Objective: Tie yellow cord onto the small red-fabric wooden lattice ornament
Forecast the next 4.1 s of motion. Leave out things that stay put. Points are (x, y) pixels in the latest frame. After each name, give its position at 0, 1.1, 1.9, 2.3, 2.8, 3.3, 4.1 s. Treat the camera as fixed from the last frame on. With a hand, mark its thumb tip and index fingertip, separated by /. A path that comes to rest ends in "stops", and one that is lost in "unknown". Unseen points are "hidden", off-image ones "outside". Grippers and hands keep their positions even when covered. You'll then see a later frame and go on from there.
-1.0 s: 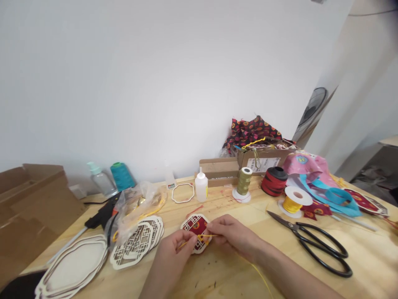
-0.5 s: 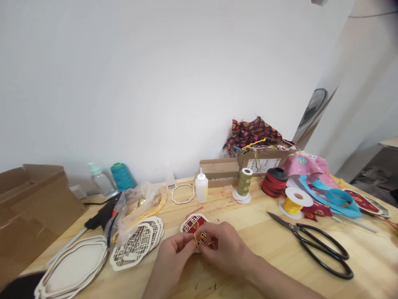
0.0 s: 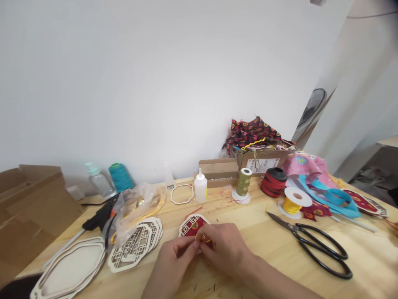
length of yellow cord: (203, 238) (196, 233) (197, 236) (200, 238) (197, 238) (198, 238) (201, 238)
left hand: (202, 240)/(209, 236) (199, 237)/(194, 230) (200, 240)/(195, 230) (197, 237)/(192, 231) (199, 240)/(197, 234) (199, 238)/(202, 236) (200, 237)/(203, 234)
right hand: (204, 243)/(198, 242) (200, 238)/(193, 239) (199, 239)/(199, 244) (226, 225)/(232, 259) (198, 244)/(197, 245) (204, 237)/(200, 241) (208, 228)/(203, 231)

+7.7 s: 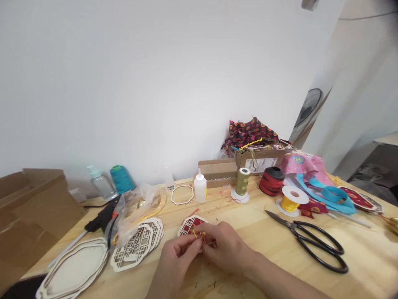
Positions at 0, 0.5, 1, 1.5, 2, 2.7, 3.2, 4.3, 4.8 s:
length of yellow cord: (198, 235) (199, 235) (197, 234) (203, 237) (202, 236) (203, 236) (203, 238) (207, 242) (205, 242)
left hand: (204, 240)/(211, 238) (198, 234)/(201, 236) (201, 239)/(200, 226) (200, 238)/(198, 228) (202, 238)/(204, 237) (200, 236)/(200, 236) (201, 237)/(202, 237) (205, 243)/(208, 238) (202, 240)/(204, 239)
right hand: (204, 243)/(193, 236) (203, 240)/(201, 240) (203, 240)/(195, 244) (235, 209)/(229, 240) (209, 231)/(212, 235) (211, 212)/(215, 219) (214, 211)/(215, 219) (215, 205)/(215, 214) (218, 202)/(217, 211)

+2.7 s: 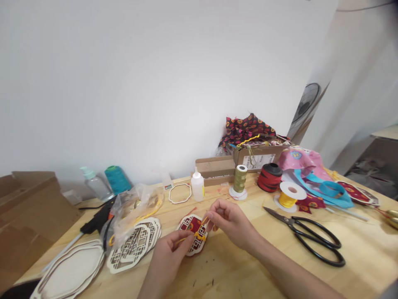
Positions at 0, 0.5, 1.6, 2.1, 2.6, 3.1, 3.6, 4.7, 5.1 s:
length of yellow cord: (200, 235) (200, 237) (204, 241) (202, 241) (197, 245) (194, 245) (194, 242) (192, 245) (190, 247)
left hand: (196, 235)/(197, 235) (198, 236)/(200, 236) (202, 242)/(205, 237) (199, 239)/(201, 238) (195, 240)/(196, 245) (194, 242)/(197, 246) (192, 240)/(195, 244) (192, 242)/(187, 252) (184, 247)/(183, 256)
right hand: (207, 211)/(212, 218) (210, 210)/(212, 218) (211, 204)/(212, 212) (214, 201)/(214, 209) (201, 223)/(200, 213) (193, 234)/(192, 239) (194, 226)/(196, 234) (206, 210)/(210, 232) (200, 225)/(208, 250)

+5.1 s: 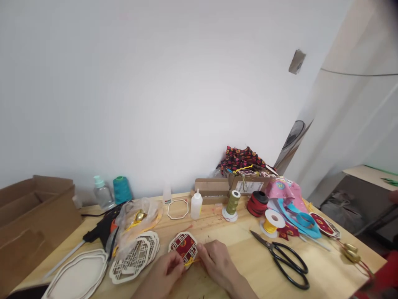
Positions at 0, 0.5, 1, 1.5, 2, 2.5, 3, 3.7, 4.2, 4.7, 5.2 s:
small wooden lattice ornament with red fabric: (183, 249) (182, 242) (186, 241) (186, 241) (185, 241) (186, 240) (185, 241) (186, 240) (188, 239) (186, 237) (185, 237)
length of yellow cord: (189, 262) (185, 266) (187, 262) (188, 259) (186, 266) (187, 271) (191, 265) (191, 261) (195, 260) (197, 245) (195, 247)
left hand: (185, 262)/(183, 270) (183, 275)/(184, 283) (186, 264)/(187, 268) (189, 261)/(190, 276) (192, 257)/(189, 274) (191, 253)/(188, 271) (193, 251)/(188, 276) (188, 268)/(196, 265) (191, 251)/(193, 257) (189, 250)/(194, 254) (190, 248)/(192, 252)
right hand: (199, 243)/(203, 267) (192, 262)/(189, 247) (192, 254)/(189, 257) (192, 254)/(187, 250) (192, 253)/(187, 250) (191, 253)/(187, 250) (193, 254)/(186, 250) (194, 265)/(193, 265) (199, 257)/(196, 265) (194, 255)/(192, 242) (197, 243)/(201, 252)

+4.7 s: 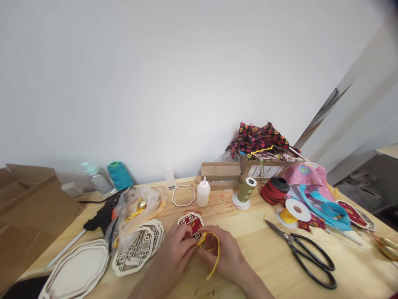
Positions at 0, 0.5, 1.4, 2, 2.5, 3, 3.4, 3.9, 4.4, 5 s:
length of yellow cord: (204, 239) (202, 241) (204, 242) (200, 246) (204, 241) (200, 240) (204, 243) (205, 251) (205, 245) (204, 247)
left hand: (195, 245)/(201, 249) (196, 244)/(198, 247) (194, 244)/(199, 238) (192, 241)/(200, 233) (190, 239)/(198, 233) (190, 238)/(198, 234) (191, 239)/(196, 229) (191, 239)/(199, 238) (183, 241)/(193, 226) (184, 241)/(195, 229)
right hand: (201, 251)/(198, 235) (204, 237)/(209, 246) (205, 239)/(206, 245) (207, 249)/(199, 250) (204, 245)/(199, 238) (204, 237)/(204, 247) (209, 244)/(208, 248) (210, 252)/(208, 255) (204, 253)/(204, 247) (204, 247)/(201, 248)

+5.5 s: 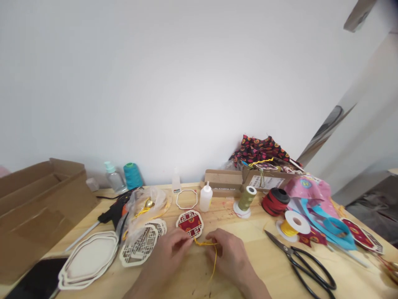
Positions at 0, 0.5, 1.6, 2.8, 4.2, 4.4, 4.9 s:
length of yellow cord: (205, 244) (199, 267) (203, 268) (193, 251) (190, 258) (193, 252) (195, 250)
left hand: (192, 240)/(194, 246) (200, 253)/(204, 257) (196, 251)/(200, 251) (202, 260)/(204, 248) (195, 252)/(195, 255) (195, 252)/(194, 255) (196, 250)/(195, 248)
right hand: (215, 248)/(207, 241) (212, 280)/(202, 277) (201, 260)/(201, 254) (203, 257)/(198, 257) (205, 243)/(200, 258) (195, 252)/(188, 267) (201, 250)/(193, 255)

